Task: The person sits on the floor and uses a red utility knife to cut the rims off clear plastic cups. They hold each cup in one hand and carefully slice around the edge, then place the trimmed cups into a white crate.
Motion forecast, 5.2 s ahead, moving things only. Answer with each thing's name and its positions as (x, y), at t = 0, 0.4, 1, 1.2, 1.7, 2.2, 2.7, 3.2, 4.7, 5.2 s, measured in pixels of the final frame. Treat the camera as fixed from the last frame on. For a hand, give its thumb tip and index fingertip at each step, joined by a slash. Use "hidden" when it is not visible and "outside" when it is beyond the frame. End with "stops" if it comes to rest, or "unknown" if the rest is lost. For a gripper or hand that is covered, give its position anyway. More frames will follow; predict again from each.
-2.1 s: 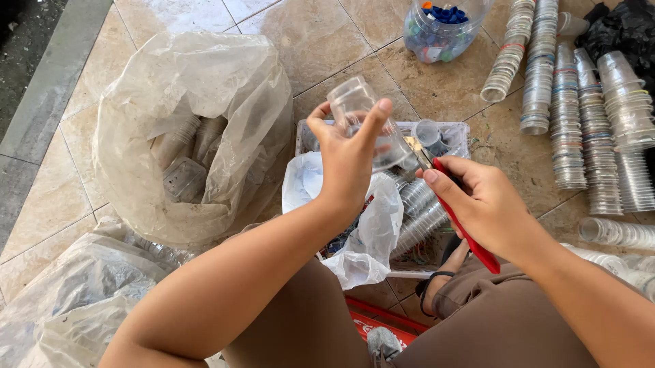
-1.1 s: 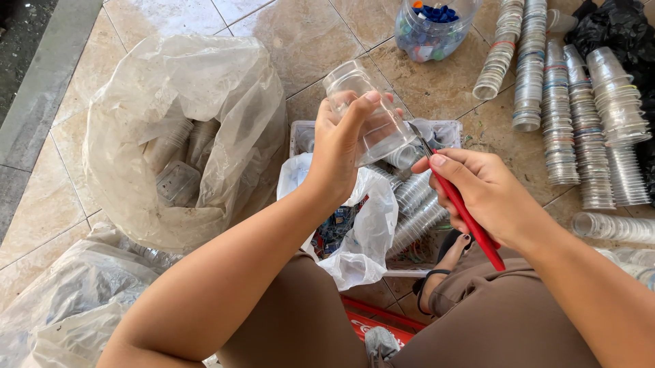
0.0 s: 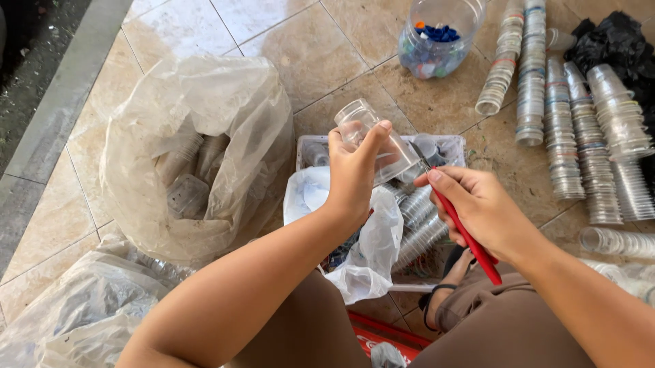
clear plastic cup: (375, 142) (376, 143) (402, 170) (369, 156) (322, 148) (399, 159) (446, 184) (487, 189) (442, 215) (397, 163)
red utility knife: (454, 215) (467, 213) (491, 207) (487, 204) (414, 225) (486, 212) (522, 217) (564, 223) (530, 221) (497, 236)
left hand: (389, 121)/(361, 126) (387, 118)/(365, 124) (415, 147)/(397, 139) (383, 140)/(361, 132) (313, 119)/(309, 122) (371, 119)/(416, 134) (433, 148)/(462, 162) (440, 157)/(473, 173) (434, 168)/(451, 193) (394, 144)/(410, 142)
right hand: (437, 176)/(421, 186) (444, 165)/(425, 176) (452, 191)/(453, 195) (459, 172)/(458, 171) (380, 235)/(414, 176) (478, 193)/(450, 172) (494, 207)/(493, 209) (542, 210)/(535, 212) (490, 225)/(490, 232) (477, 213)/(462, 195)

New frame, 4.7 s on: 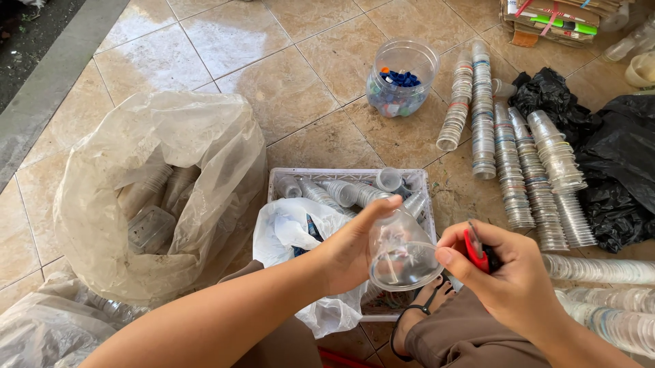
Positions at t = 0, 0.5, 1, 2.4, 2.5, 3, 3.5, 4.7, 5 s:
clear plastic cup: (400, 246) (358, 196) (356, 189) (343, 169) (344, 169) (349, 174) (332, 163) (352, 174) (352, 171)
red utility knife: (477, 252) (450, 266) (436, 275) (441, 266) (441, 267) (435, 262) (434, 264) (433, 262) (431, 257)
left hand: (392, 202)/(408, 225) (355, 179)/(371, 176) (356, 182)/(357, 159) (345, 164)/(335, 135) (344, 165)/(334, 136) (351, 170)/(340, 141) (333, 158)/(325, 130) (358, 169)/(346, 141) (358, 156)/(344, 142)
right hand: (443, 256)/(443, 262) (432, 244)/(419, 227) (418, 250)/(408, 230) (424, 236)/(412, 219) (423, 234)/(412, 219) (417, 229)/(409, 215) (419, 231)/(410, 214) (414, 228)/(405, 212) (415, 217)/(412, 205)

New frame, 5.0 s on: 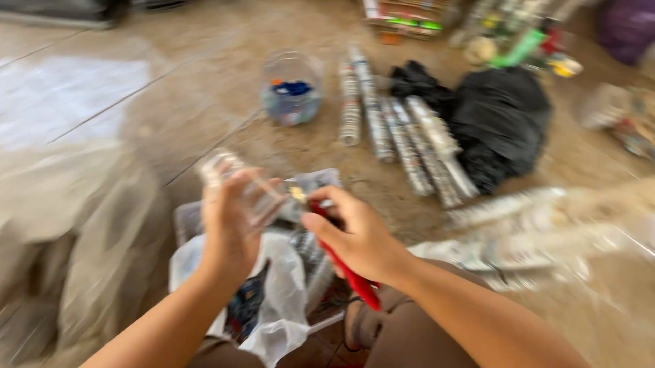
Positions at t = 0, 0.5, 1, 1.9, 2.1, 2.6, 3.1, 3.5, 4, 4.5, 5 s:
clear plastic cup: (242, 189) (267, 170) (271, 171) (265, 170) (261, 172) (257, 173) (258, 176) (260, 180) (260, 179) (265, 176) (264, 173)
red utility knife: (334, 248) (343, 232) (345, 228) (342, 226) (341, 227) (341, 226) (339, 223) (339, 221) (339, 219) (340, 227) (338, 230)
left hand: (240, 172)/(226, 162) (269, 149)/(257, 142) (272, 150)/(264, 149) (268, 159)/(259, 143) (265, 160)/(258, 144) (266, 161)/(249, 147) (263, 160)/(250, 155) (266, 165)/(252, 159) (236, 165)/(252, 157) (247, 154)/(262, 151) (255, 155)/(258, 146)
right hand: (309, 216)/(307, 206) (330, 199)/(323, 188) (332, 201)/(324, 187) (324, 208)/(320, 195) (322, 210)/(320, 196) (321, 214)/(320, 197) (320, 216)/(319, 195) (316, 216)/(318, 195) (320, 210)/(320, 191) (325, 201)/(316, 190) (323, 205)/(314, 193)

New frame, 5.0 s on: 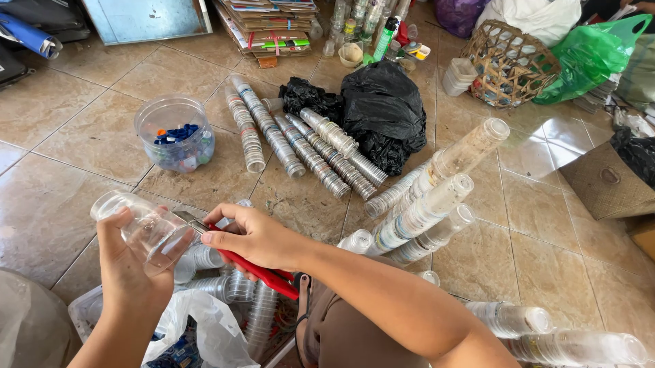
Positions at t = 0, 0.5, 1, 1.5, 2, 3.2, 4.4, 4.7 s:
clear plastic cup: (143, 228) (151, 230) (136, 234) (136, 233) (97, 253) (122, 264) (63, 252) (61, 255)
red utility knife: (236, 257) (242, 256) (253, 257) (239, 258) (219, 277) (226, 284) stops
left hand: (121, 214)/(131, 203) (136, 207)/(135, 212) (105, 211)/(122, 218) (102, 215)/(116, 220) (67, 236)/(71, 244) (97, 243)/(93, 256) (47, 235)/(48, 231) (48, 236)/(47, 227)
right hand: (207, 238)/(203, 229) (214, 236)/(208, 227) (213, 227)/(209, 220) (204, 234)/(199, 228) (181, 255)/(179, 249) (182, 263)/(180, 257) (189, 276)/(180, 272) (191, 268)/(180, 264)

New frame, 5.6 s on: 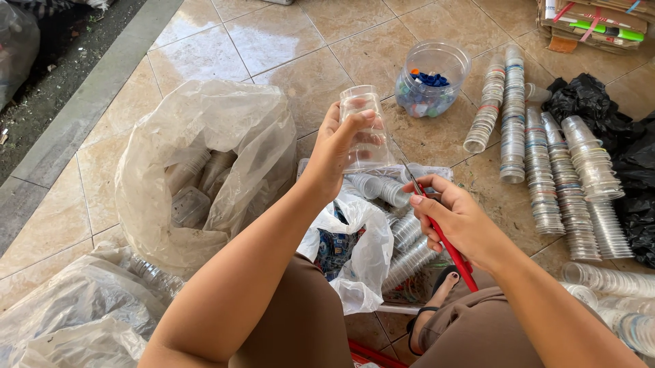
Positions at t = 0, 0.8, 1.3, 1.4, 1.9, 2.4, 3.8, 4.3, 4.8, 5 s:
clear plastic cup: (364, 130) (392, 162) (395, 160) (396, 161) (392, 158) (372, 136) (375, 137) (373, 141) (372, 140) (378, 140)
red utility knife: (440, 229) (454, 210) (448, 212) (449, 212) (454, 208) (447, 227) (443, 222) (436, 218) (439, 217) (447, 220)
left hand: (371, 114)/(364, 102) (402, 138)/(397, 138) (401, 137)/(412, 138) (400, 141)/(411, 136) (406, 145)/(405, 133) (380, 122)/(363, 102) (398, 134)/(374, 97) (393, 130)/(364, 112) (390, 124)/(363, 111) (390, 121)/(364, 106)
right hand: (417, 200)/(406, 190) (427, 204)/(427, 201) (418, 211)/(421, 201) (417, 212)/(420, 199) (427, 193)/(427, 191) (432, 188)/(419, 191) (428, 196)/(415, 191) (423, 189)/(413, 184) (427, 183)/(417, 179) (433, 185)/(426, 179)

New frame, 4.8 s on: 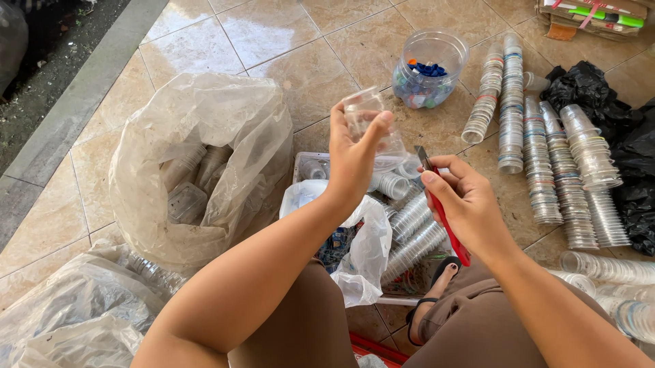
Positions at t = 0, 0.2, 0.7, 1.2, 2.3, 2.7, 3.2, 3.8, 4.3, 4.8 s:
clear plastic cup: (374, 130) (380, 130) (365, 138) (368, 141) (344, 129) (345, 130) (350, 133) (349, 133) (362, 135) (359, 138)
red utility knife: (441, 208) (450, 211) (425, 182) (430, 181) (402, 155) (404, 158) (406, 164) (407, 162) (424, 173) (445, 223)
left hand: (392, 113)/(364, 101) (392, 111)/(365, 95) (377, 130)/(357, 106) (376, 133)/(364, 109) (339, 155)/(348, 118) (346, 119)/(336, 113) (356, 123)/(343, 114) (355, 127)/(340, 116) (361, 123)/(343, 108) (334, 114)/(360, 114)
right hand: (429, 173)/(419, 170) (435, 175)/(428, 170) (418, 185)/(407, 174) (423, 183)/(413, 172) (401, 161)/(393, 154) (399, 164)/(394, 156) (401, 167)/(394, 160) (400, 169)/(396, 164) (407, 174)/(402, 165) (427, 192)/(407, 193)

